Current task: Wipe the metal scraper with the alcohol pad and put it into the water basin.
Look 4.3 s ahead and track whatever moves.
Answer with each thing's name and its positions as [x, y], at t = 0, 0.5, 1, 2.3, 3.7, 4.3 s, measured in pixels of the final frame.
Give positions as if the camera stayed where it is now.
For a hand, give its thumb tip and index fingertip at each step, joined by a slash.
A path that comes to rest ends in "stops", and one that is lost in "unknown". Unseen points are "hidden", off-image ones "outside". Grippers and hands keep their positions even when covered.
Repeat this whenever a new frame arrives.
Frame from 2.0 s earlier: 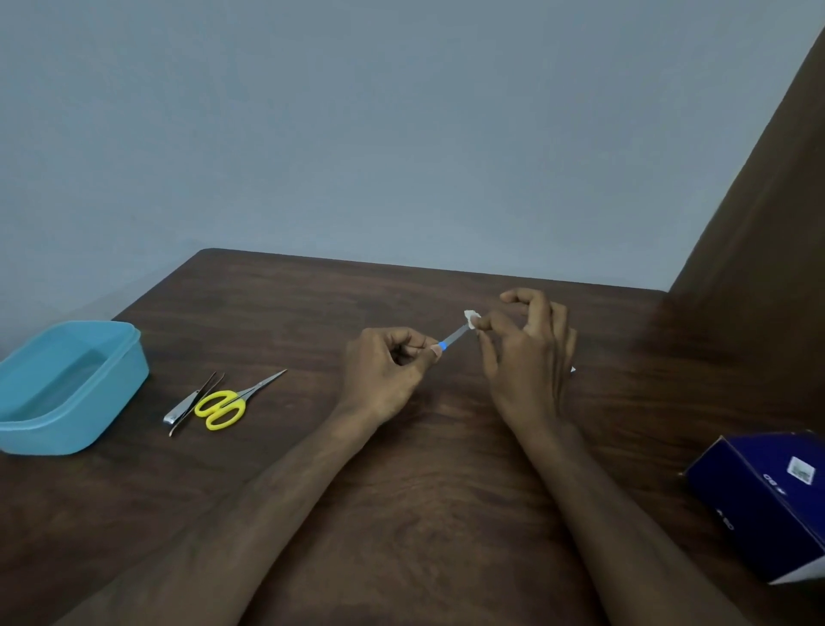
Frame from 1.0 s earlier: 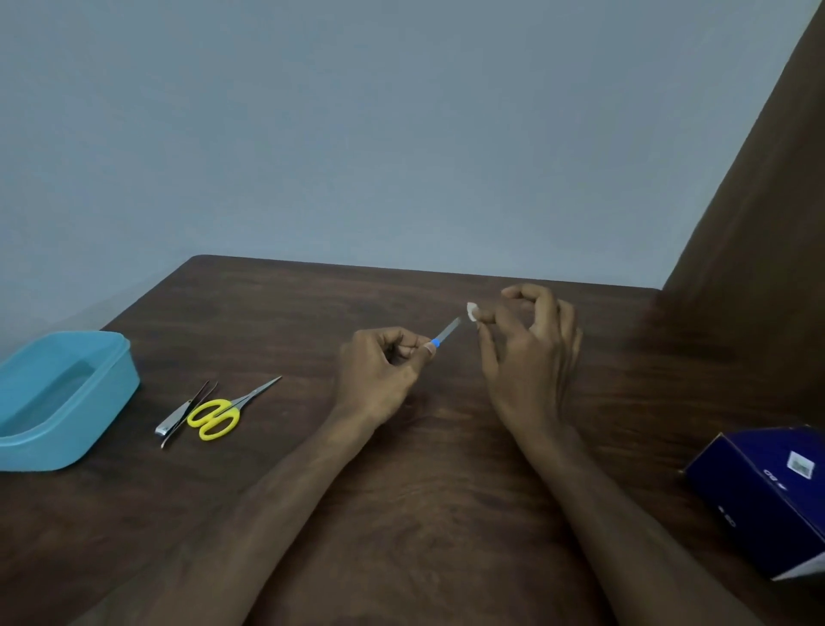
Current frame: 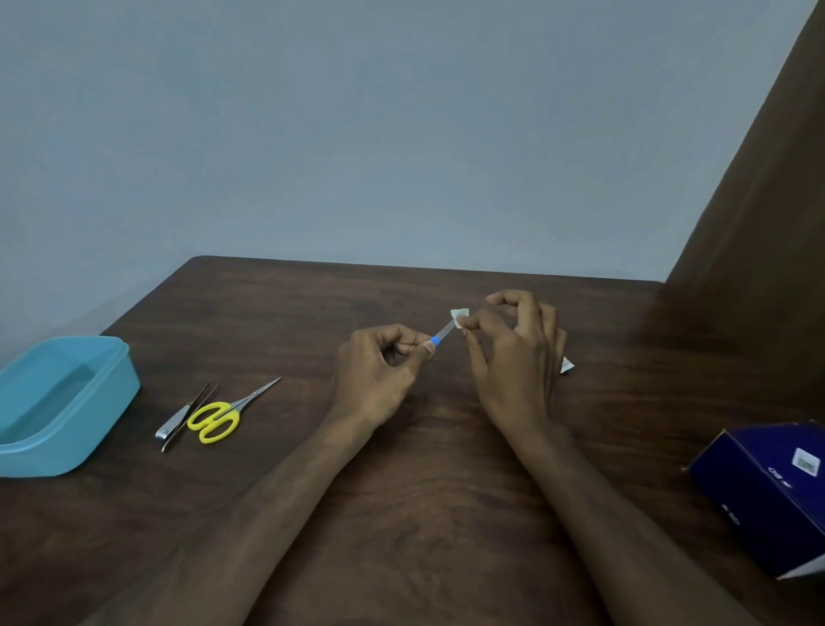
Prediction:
small white alcohol pad: [460, 318] [430, 333] [440, 330] [468, 322] [454, 314] [477, 312]
right hand: [470, 332]/[466, 325] [443, 346]/[438, 340] [453, 346]/[448, 335] [476, 325]/[474, 320] [456, 323]/[464, 321] [480, 317]/[483, 314]

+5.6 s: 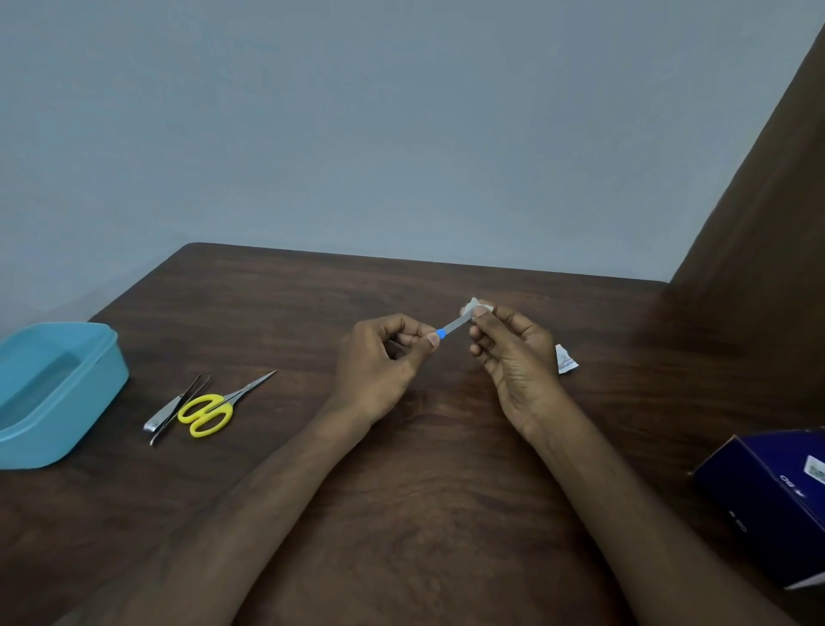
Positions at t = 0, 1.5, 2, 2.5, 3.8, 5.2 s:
metal scraper with blue handle: [449, 328] [447, 313] [443, 316] [428, 329] [443, 336] [453, 341]
small white alcohol pad: [474, 308] [452, 332] [437, 334] [449, 334] [457, 328] [481, 311]
left hand: [435, 336]/[436, 338] [438, 329]/[436, 318] [451, 351]/[427, 351] [422, 319]/[421, 323] [437, 345]/[438, 348] [445, 349]/[449, 348]
right hand: [474, 313]/[471, 309] [455, 325]/[450, 330] [434, 334]/[440, 340] [445, 338]/[445, 335] [461, 330]/[459, 329] [479, 312]/[473, 315]

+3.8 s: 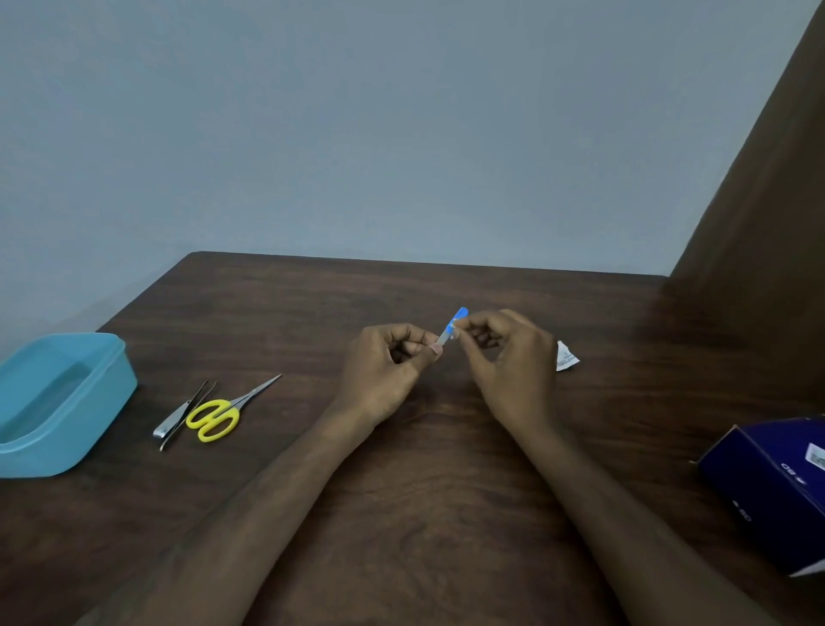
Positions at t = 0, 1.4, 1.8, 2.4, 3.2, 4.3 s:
small white alcohol pad: [458, 328] [481, 310] [466, 325] [463, 312] [456, 322] [450, 323]
left hand: [439, 345]/[440, 347] [446, 348]/[450, 347] [443, 347]/[446, 347] [442, 328]/[448, 348] [437, 329]/[438, 340] [439, 334]/[425, 343]
right hand: [462, 330]/[460, 328] [480, 311]/[474, 314] [469, 321]/[471, 313] [468, 315]/[468, 302] [459, 321]/[451, 314] [454, 319]/[461, 314]

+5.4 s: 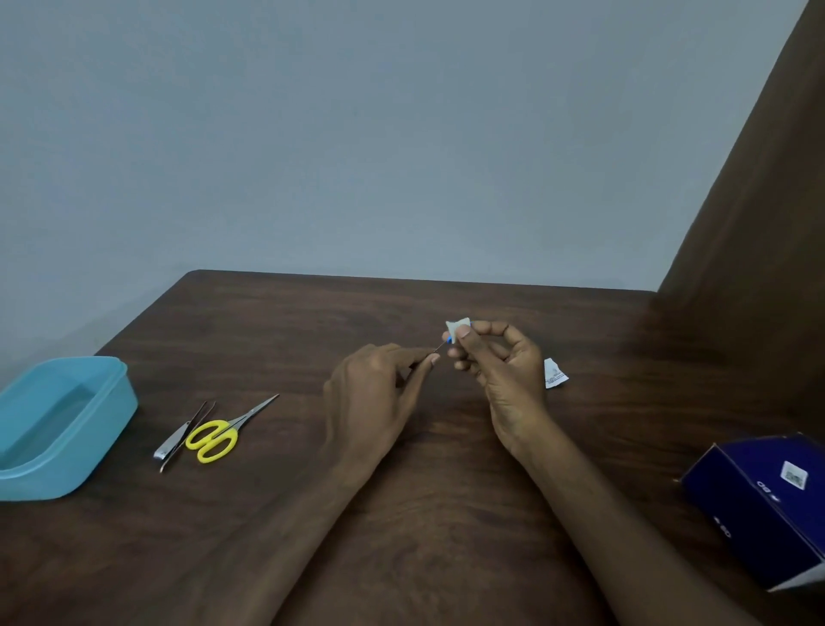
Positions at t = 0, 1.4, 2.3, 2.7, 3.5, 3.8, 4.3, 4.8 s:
small white alcohol pad: [459, 328] [449, 335] [438, 343] [437, 354] [449, 345] [479, 333] [432, 345] [477, 324]
left hand: [431, 354]/[430, 353] [433, 358]/[428, 363] [427, 349]/[444, 372] [410, 330]/[402, 305] [420, 349]/[424, 336] [414, 343]/[419, 332] [418, 348]/[420, 340] [420, 351]/[413, 353]
right hand: [460, 331]/[468, 332] [453, 335]/[451, 331] [441, 337]/[420, 343] [442, 350]/[436, 364] [450, 339]/[440, 339] [478, 327]/[474, 318] [431, 356]/[426, 350] [478, 328]/[476, 314]

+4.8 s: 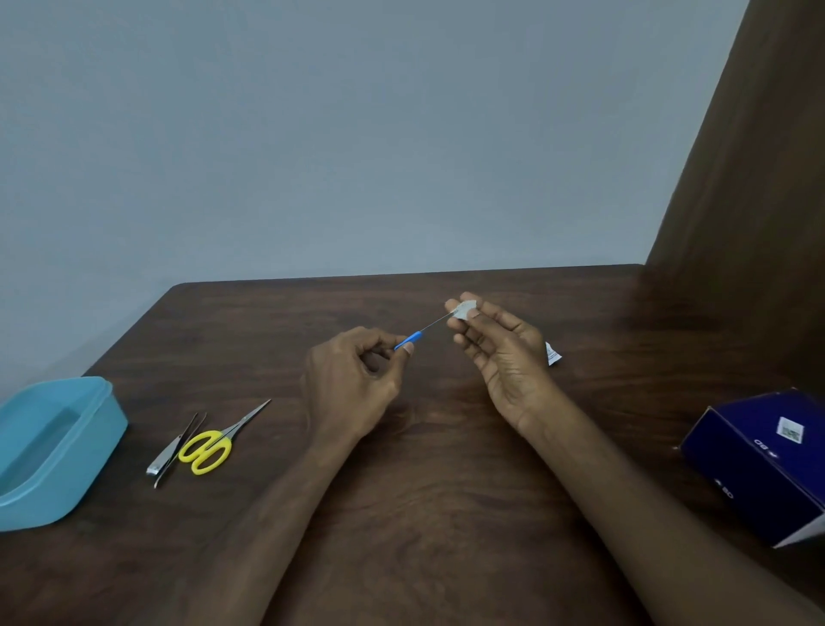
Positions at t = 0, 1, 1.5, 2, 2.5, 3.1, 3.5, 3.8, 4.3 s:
small white alcohol pad: [464, 310] [458, 312] [463, 307] [430, 328] [416, 333] [418, 340] [478, 317] [425, 346] [430, 347]
left hand: [409, 343]/[402, 345] [413, 345]/[409, 361] [407, 345]/[405, 360] [407, 340]/[405, 353] [413, 345]/[403, 354] [413, 348]/[411, 359] [415, 347]/[413, 360] [416, 341]/[411, 343] [427, 365]/[426, 348]
right hand: [466, 315]/[462, 300] [466, 319]/[461, 314] [470, 308]/[476, 310] [434, 333]/[440, 331] [428, 338]/[428, 334] [439, 343]/[435, 345] [484, 313]/[492, 305] [426, 339]/[420, 341] [431, 341]/[431, 345]

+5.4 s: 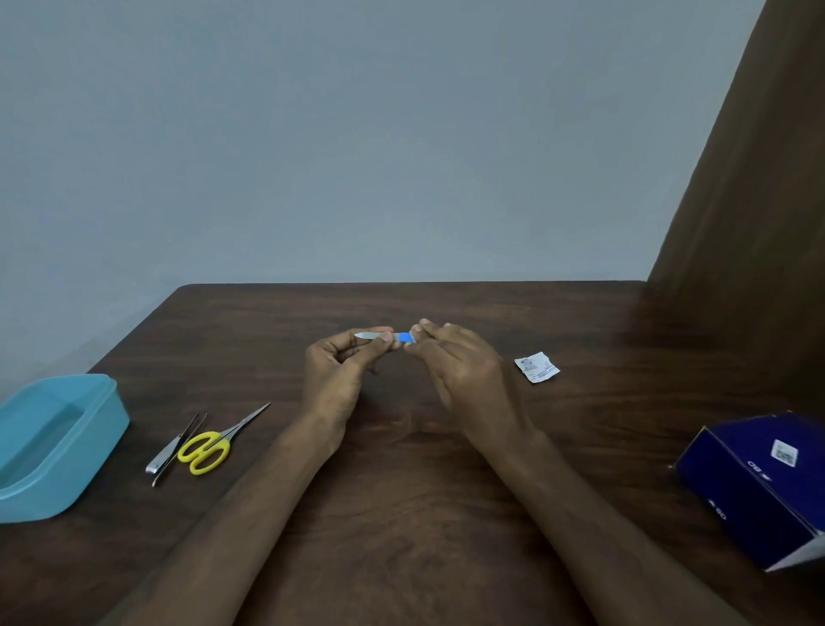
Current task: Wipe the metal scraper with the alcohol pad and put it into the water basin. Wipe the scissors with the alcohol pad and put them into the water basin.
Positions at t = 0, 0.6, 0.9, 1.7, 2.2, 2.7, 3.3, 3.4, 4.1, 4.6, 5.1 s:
metal scraper with blue handle: [392, 337] [406, 348] [410, 352] [378, 345] [193, 377] [21, 451] hidden hidden hidden hidden hidden
small white alcohol pad: [416, 333] [424, 356] [419, 361] [426, 363] [310, 401] [226, 406] [251, 403] [256, 396] [285, 377] [418, 352] [428, 362]
yellow-handled scissors: [223, 439] [223, 439] [223, 439] [223, 439] [223, 439] [223, 439] [223, 439] [223, 439] [228, 440] [343, 386] [411, 354]
left hand: [385, 339]/[389, 339] [405, 349]/[407, 344] [405, 349]/[406, 350] [377, 345]/[382, 345] [177, 368]/[192, 378] [27, 430]/[6, 447] [57, 409]/[15, 409] [71, 368]/[47, 373] [235, 431]/[218, 427] [350, 375]/[356, 377] [413, 358]/[411, 343]
right hand: [435, 349]/[418, 340] [434, 350]/[430, 344] [425, 360]/[420, 354] [429, 357]/[425, 354] [316, 398]/[308, 392] [228, 403]/[232, 400] [250, 399]/[258, 394] [259, 394]/[263, 387] [291, 376]/[294, 371] [427, 349]/[427, 342] [432, 359]/[434, 356]

